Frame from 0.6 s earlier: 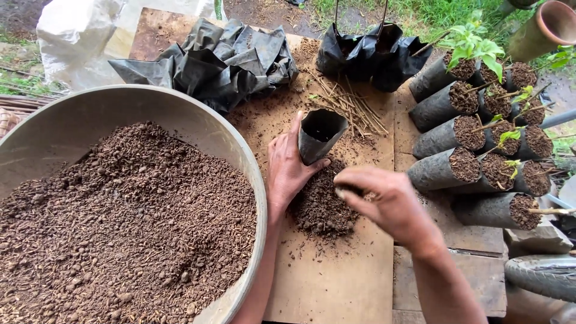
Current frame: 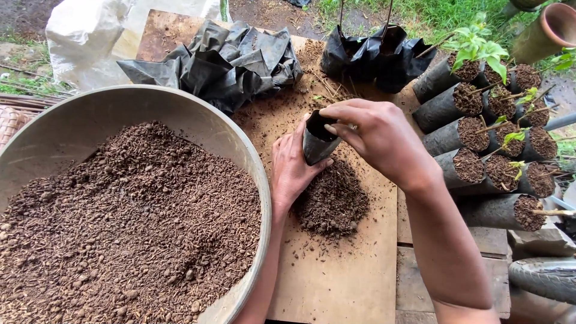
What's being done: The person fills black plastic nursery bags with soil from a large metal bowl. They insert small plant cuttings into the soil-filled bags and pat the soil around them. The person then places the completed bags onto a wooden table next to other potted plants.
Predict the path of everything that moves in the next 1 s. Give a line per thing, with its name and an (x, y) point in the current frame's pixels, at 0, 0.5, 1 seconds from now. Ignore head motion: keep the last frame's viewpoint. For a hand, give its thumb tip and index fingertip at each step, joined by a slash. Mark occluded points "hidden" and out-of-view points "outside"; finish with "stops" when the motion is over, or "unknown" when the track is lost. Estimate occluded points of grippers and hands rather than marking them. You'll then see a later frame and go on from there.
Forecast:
right hand: (332, 127)/(323, 113) (339, 248)/(348, 213) (351, 236)/(328, 213)

